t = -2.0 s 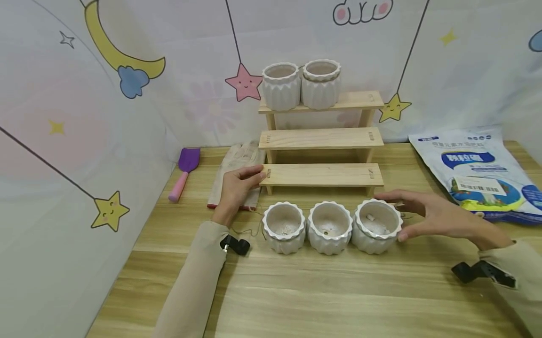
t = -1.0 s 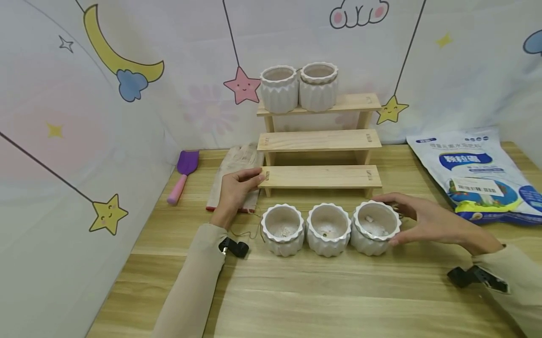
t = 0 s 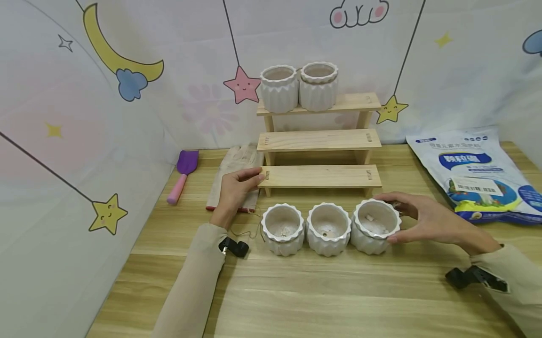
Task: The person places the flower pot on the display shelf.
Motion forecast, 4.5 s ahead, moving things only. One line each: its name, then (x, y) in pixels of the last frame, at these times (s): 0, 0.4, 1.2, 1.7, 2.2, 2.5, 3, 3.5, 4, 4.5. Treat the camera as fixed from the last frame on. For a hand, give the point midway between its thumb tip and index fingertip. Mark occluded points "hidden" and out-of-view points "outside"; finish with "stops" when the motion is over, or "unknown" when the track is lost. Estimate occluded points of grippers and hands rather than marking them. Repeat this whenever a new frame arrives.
white ribbed flower pot with twine: (375, 226) (377, 223) (379, 200) (376, 179) (374, 152) (373, 135) (369, 113) (369, 96) (367, 87) (363, 84)
right hand: (372, 216) (374, 213) (379, 192) (376, 171) (375, 143) (374, 126) (369, 103) (370, 86) (367, 76) (364, 73)

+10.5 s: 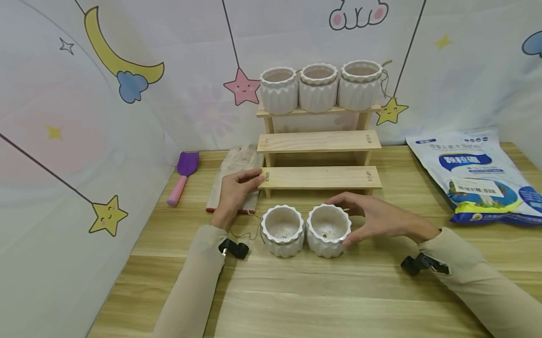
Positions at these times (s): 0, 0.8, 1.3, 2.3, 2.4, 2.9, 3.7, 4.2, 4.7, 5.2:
white ribbed flower pot: (329, 231) (328, 228) (330, 221) (319, 169) (317, 163) (308, 141) (303, 130) (299, 130) stops
right hand: (328, 222) (327, 219) (329, 212) (320, 160) (318, 153) (308, 131) (302, 123) (297, 124) stops

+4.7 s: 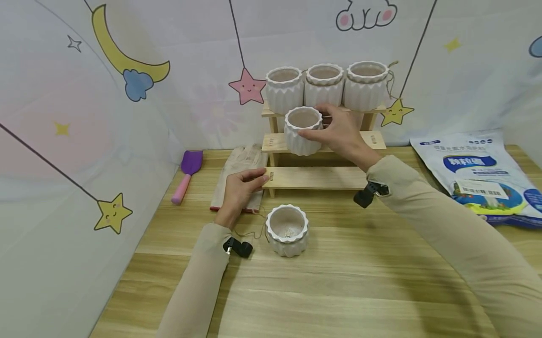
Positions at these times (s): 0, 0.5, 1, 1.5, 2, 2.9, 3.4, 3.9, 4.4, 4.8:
right hand: (300, 125) (300, 124) (307, 121) (318, 126) (317, 146) (304, 185) (301, 196) (295, 210) (291, 220) (290, 221)

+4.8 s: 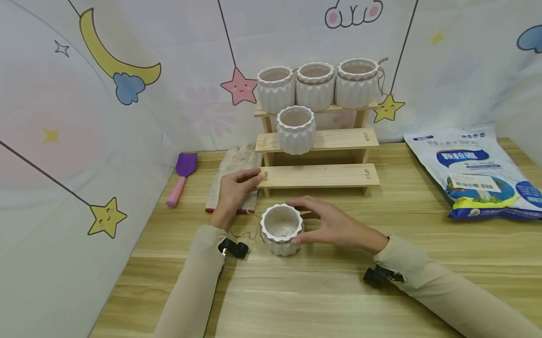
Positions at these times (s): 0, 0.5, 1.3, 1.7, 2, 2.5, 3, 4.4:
white ribbed flower pot with twine: (282, 230) (282, 229) (282, 230) (282, 230) (282, 229) (282, 229) (282, 230) (293, 212)
right hand: (284, 220) (283, 221) (283, 222) (283, 223) (283, 222) (283, 220) (279, 222) (291, 205)

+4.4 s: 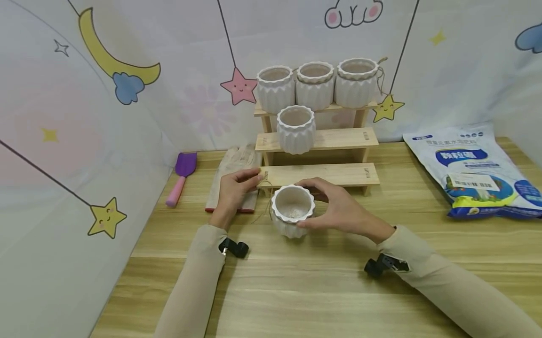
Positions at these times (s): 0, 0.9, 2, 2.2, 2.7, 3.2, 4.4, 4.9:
white ribbed flower pot with twine: (293, 211) (322, 164) (339, 131) (338, 129) (339, 127) (337, 127) (337, 127) hidden
right hand: (291, 205) (322, 157) (336, 125) (335, 122) stops

